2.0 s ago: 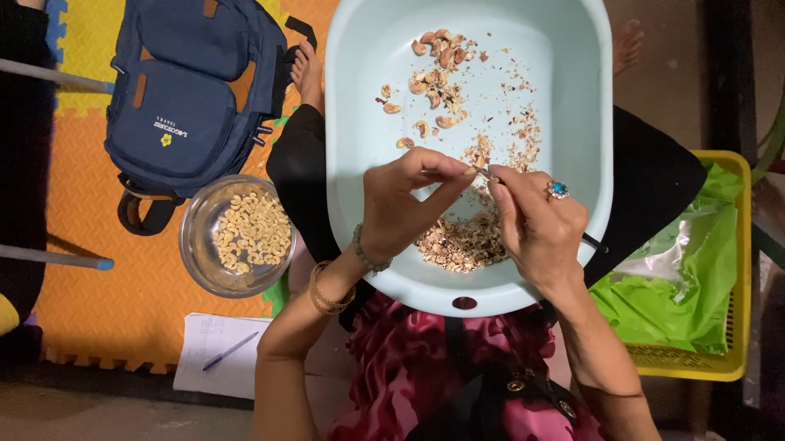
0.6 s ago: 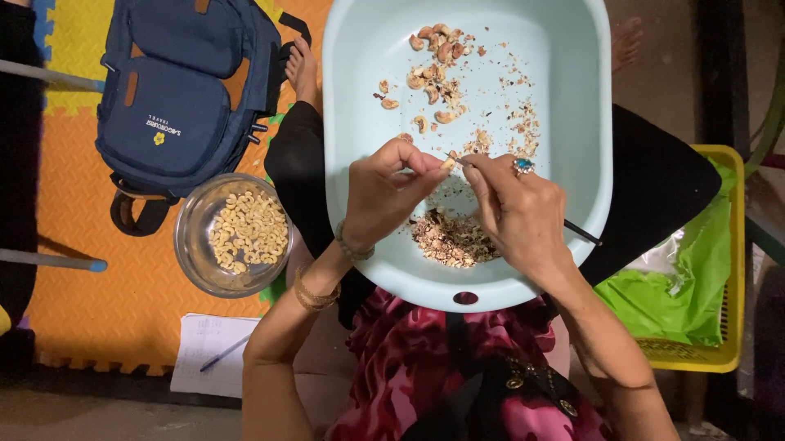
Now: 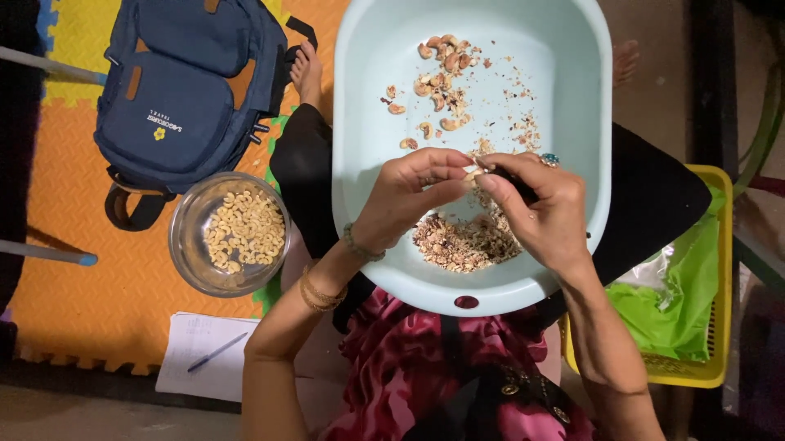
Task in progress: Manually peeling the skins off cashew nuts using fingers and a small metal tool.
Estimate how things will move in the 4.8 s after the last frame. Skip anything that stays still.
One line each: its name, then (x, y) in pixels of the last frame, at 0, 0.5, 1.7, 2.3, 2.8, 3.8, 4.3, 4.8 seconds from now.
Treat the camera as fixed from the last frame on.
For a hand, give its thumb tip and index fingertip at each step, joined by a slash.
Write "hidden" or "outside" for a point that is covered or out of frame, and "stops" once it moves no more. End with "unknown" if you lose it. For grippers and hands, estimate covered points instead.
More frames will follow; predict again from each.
cashew nut: (473, 173) (475, 179) (476, 188) (473, 188) (488, 223) (487, 187) (484, 187) (491, 185)
small metal peeling knife with black handle: (488, 168) (500, 176) (504, 177) (490, 192) (474, 171) (500, 186) (499, 191) (510, 165)
left hand: (465, 187)/(468, 163) (464, 190)/(472, 173) (467, 197)/(473, 183) (467, 199)/(470, 182) (479, 231)/(487, 220) (475, 194)/(480, 176) stops
right hand: (476, 171)/(474, 159) (512, 186)/(501, 177) (517, 184)/(502, 178) (500, 201)/(490, 188) (484, 185)/(476, 177) (512, 191)/(497, 183) (508, 199)/(496, 190) (517, 171)/(502, 165)

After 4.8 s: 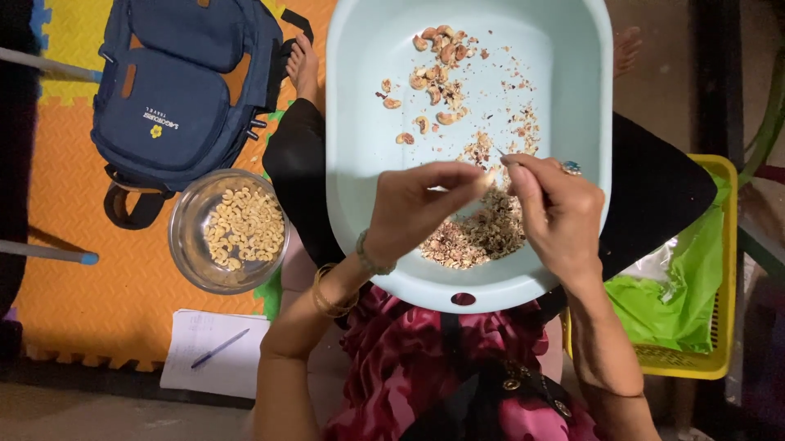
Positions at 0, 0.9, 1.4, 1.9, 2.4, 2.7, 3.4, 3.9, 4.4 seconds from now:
cashew nut: (487, 180) (469, 173) (460, 185) (451, 176) (451, 178) (444, 176) (443, 154) stops
small metal peeling knife with black handle: (507, 159) (500, 170) (495, 168) (483, 180) (480, 178) (478, 180) (496, 150) (473, 156) (476, 159)
left hand: (475, 189)/(479, 173) (456, 182)/(471, 164) (458, 201)/(464, 175) (448, 190)/(448, 166) (450, 190)/(451, 171) (441, 187)/(447, 172) (438, 166)/(448, 150) (428, 168)/(440, 148) (428, 169)/(442, 157)
right hand: (513, 165)/(498, 159) (494, 172)/(493, 156) (477, 173)/(481, 170) (485, 190)/(483, 174) (481, 187)/(482, 169) (489, 185)/(481, 179) (498, 155)/(490, 140) (483, 163)/(470, 151) (487, 166)/(475, 154)

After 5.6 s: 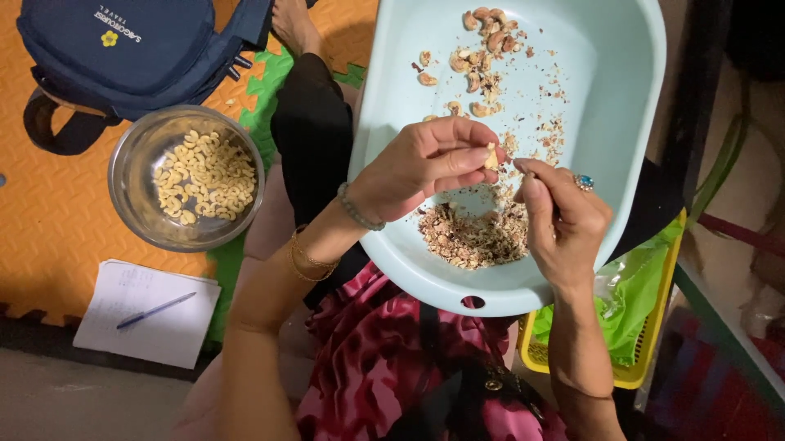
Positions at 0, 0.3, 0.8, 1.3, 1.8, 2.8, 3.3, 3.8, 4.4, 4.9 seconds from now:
cashew nut: (491, 157) (491, 162) (499, 164) (495, 166) (496, 169) (490, 165) (490, 167) (494, 172) (488, 168) (486, 173)
small metal peeling knife with black handle: (521, 169) (510, 170) (506, 173) (503, 175) (505, 171) (500, 173) (496, 182) (501, 183) (499, 176) (512, 169)
left hand: (484, 155)/(496, 145) (487, 155)/(506, 148) (494, 178)/(512, 155) (485, 176)/(503, 164) (485, 176)/(500, 172) (487, 179)/(491, 156) (488, 185)/(492, 164) (491, 182)/(500, 172) (483, 179)/(485, 165) (485, 186)/(487, 176)
right hand: (530, 174)/(515, 159) (524, 180)/(509, 164) (516, 180)/(504, 167) (510, 183)/(501, 170) (513, 182)/(505, 169) (509, 181)/(500, 167) (504, 190)/(490, 179) (511, 186)/(495, 174) (504, 180)/(501, 167) (518, 179)/(514, 165)

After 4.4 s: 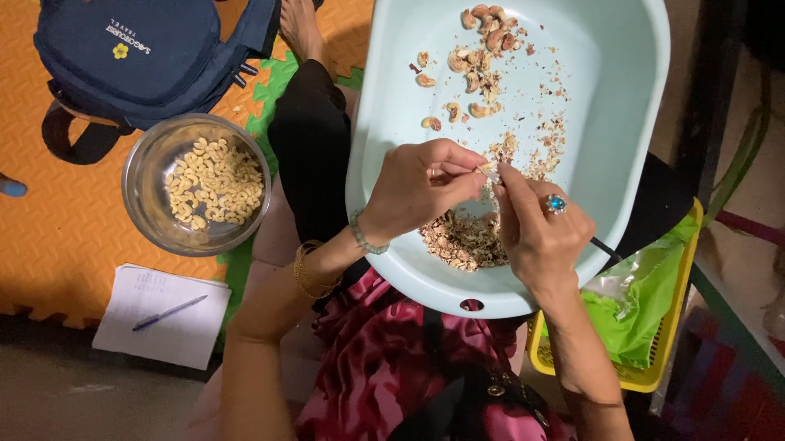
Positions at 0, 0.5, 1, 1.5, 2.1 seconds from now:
small metal peeling knife with black handle: (498, 178) (511, 170) (495, 180) (520, 162) (507, 160)
left hand: (480, 181)/(483, 167) (482, 188)/(485, 177) (473, 180)/(478, 175) (482, 184)/(493, 186) (380, 156)/(384, 133)
right hand: (502, 181)/(499, 168) (518, 180)/(514, 166) (506, 192)/(498, 182) (532, 174)/(524, 160) (510, 175)/(505, 155)

